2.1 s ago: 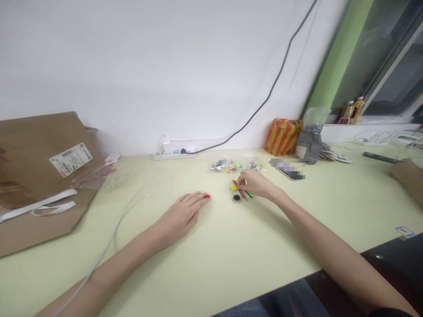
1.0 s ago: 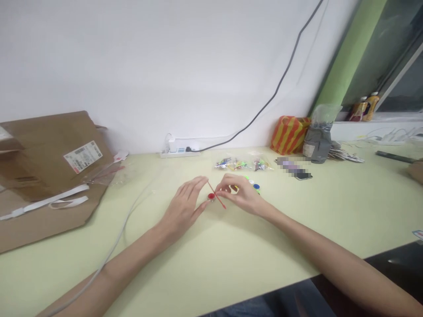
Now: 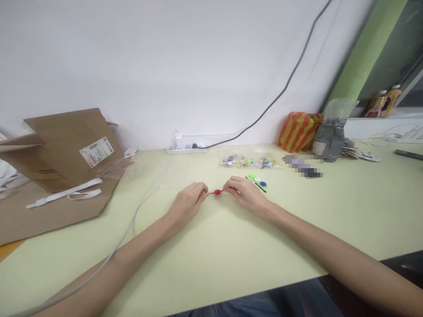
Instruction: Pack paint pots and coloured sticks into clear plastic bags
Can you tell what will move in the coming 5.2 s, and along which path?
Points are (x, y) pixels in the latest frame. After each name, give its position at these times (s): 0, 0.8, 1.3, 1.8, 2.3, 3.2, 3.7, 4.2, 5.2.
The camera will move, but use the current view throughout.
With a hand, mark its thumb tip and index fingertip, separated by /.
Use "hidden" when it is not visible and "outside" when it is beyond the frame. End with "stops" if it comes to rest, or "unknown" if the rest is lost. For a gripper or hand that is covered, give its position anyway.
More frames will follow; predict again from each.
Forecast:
left hand: (208, 193)/(207, 195) (207, 191)/(211, 192) (208, 192)/(211, 195) (207, 191)/(211, 191) (207, 193)/(211, 194) (204, 195)/(209, 197) (202, 200)/(208, 201) (208, 192)/(210, 196) (209, 191)/(213, 192)
right hand: (227, 188)/(224, 194) (226, 187)/(222, 189) (231, 187)/(222, 191) (226, 188)/(220, 188) (225, 190)/(221, 193) (224, 194)/(218, 196) (227, 197)/(214, 190) (227, 193)/(221, 185) (226, 189)/(226, 192)

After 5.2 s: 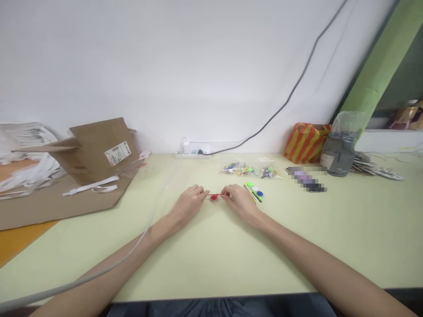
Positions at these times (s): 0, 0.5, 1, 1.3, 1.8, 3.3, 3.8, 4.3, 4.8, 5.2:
red stick: (216, 195) (215, 193) (214, 192) (213, 193) (213, 195) (213, 200) (212, 202) (215, 198) (209, 200) (208, 193)
left hand: (205, 195)/(210, 196) (206, 195)/(210, 197) (205, 193)/(210, 194) (205, 194)/(211, 196) (203, 197)/(212, 201) (209, 203)/(213, 199) (209, 198)/(207, 204) (209, 197)/(215, 192) (204, 196)/(208, 200) (203, 194)/(205, 193)
right hand: (222, 195)/(222, 198) (222, 193)/(221, 196) (218, 192)/(217, 195) (219, 193)/(217, 196) (222, 198)/(219, 199) (216, 198)/(217, 200) (219, 199)/(213, 192) (219, 195)/(215, 198) (222, 194)/(213, 192) (247, 177)/(239, 176)

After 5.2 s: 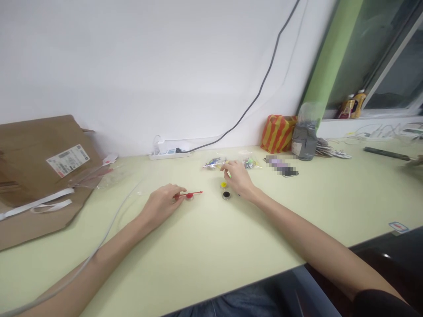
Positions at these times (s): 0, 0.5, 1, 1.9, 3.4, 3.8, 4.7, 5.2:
yellow paint pot: (224, 186) (221, 182) (214, 183) (204, 193) (203, 197) stops
yellow stick: hidden hidden hidden (234, 187) (201, 191) (199, 206) hidden hidden
blue stick: (234, 188) (234, 188) (234, 188) (234, 188) (208, 195) stops
left hand: (184, 195)/(187, 194) (189, 198)/(194, 195) (193, 201)/(199, 183) (197, 208)/(207, 198) (191, 196)/(197, 177) (191, 199)/(192, 203) (189, 197)/(195, 197) (188, 198)/(199, 196)
right hand: (229, 172)/(221, 172) (222, 184)/(221, 185) (223, 176)/(215, 177) (233, 183)/(231, 183) (203, 187)/(202, 192) (203, 197)/(201, 199) (208, 188)/(207, 194) (212, 188)/(212, 194)

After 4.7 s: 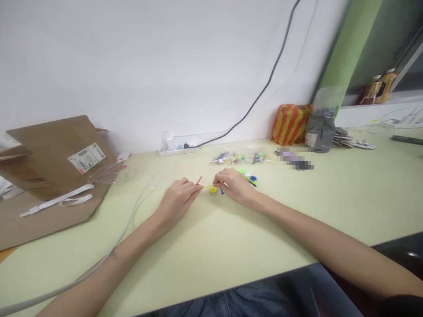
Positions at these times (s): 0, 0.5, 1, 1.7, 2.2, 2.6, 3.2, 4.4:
yellow paint pot: (213, 190) (213, 190) (213, 190) (213, 190) (213, 190) (213, 190) (212, 193) (203, 185)
left hand: (199, 191)/(204, 191) (197, 193)/(208, 190) (197, 192)/(208, 192) (199, 194)/(208, 195) (199, 195)/(206, 197) (200, 195)/(207, 198) (199, 197)/(204, 201) (193, 188)/(200, 189)
right hand: (217, 183)/(217, 189) (221, 183)/(221, 189) (219, 184)/(222, 191) (221, 185)/(222, 192) (221, 185)/(223, 193) (221, 186)/(224, 193) (219, 192)/(221, 196) (220, 180)/(212, 180)

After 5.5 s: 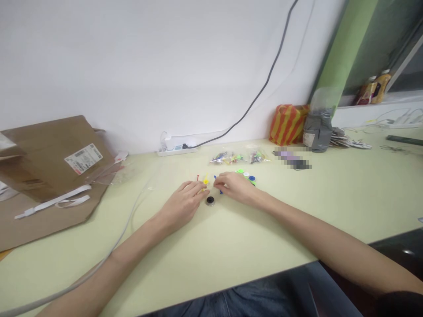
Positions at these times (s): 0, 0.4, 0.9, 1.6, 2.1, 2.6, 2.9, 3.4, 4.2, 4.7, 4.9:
blue stick: (218, 185) (215, 184) (233, 184) stops
black stick: hidden hidden hidden (246, 179) (245, 180) (239, 182) (237, 183) (239, 177) (212, 196) (211, 193) (214, 192)
left hand: (200, 198)/(211, 196) (205, 204)/(212, 209) (201, 206)/(217, 203) (201, 207)/(219, 200) (201, 206)/(219, 201) (201, 206)/(219, 201) (201, 206)/(219, 201) (204, 206)/(220, 200) (203, 196)/(201, 205) (205, 197)/(207, 201) (206, 196)/(202, 204)
right hand: (218, 187)/(215, 190) (221, 186)/(217, 188) (232, 177)/(231, 179) (247, 174)/(244, 175) (246, 176)/(242, 177) (243, 179)/(239, 179) (240, 180)/(237, 181) (245, 172)/(241, 176) (212, 185)/(210, 191) (215, 193)/(216, 194) (217, 191)/(218, 194)

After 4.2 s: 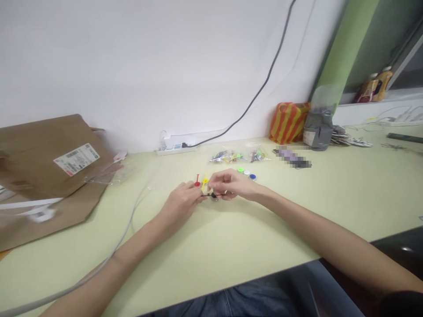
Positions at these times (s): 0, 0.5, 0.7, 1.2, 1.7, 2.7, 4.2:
black stick: (211, 195) (211, 192) (214, 191) (213, 186) (216, 179) (213, 192) (213, 193)
left hand: (203, 195)/(201, 204) (205, 196)/(206, 200) (205, 195)/(202, 203) (201, 190)/(202, 194) (205, 183)/(207, 184) (202, 195)/(209, 199) (203, 197)/(208, 202)
right hand: (212, 184)/(210, 190) (215, 192)/(215, 193) (217, 190)/(218, 193) (221, 185)/(222, 187) (221, 179)/(226, 181) (219, 190)/(222, 193) (224, 191)/(223, 196)

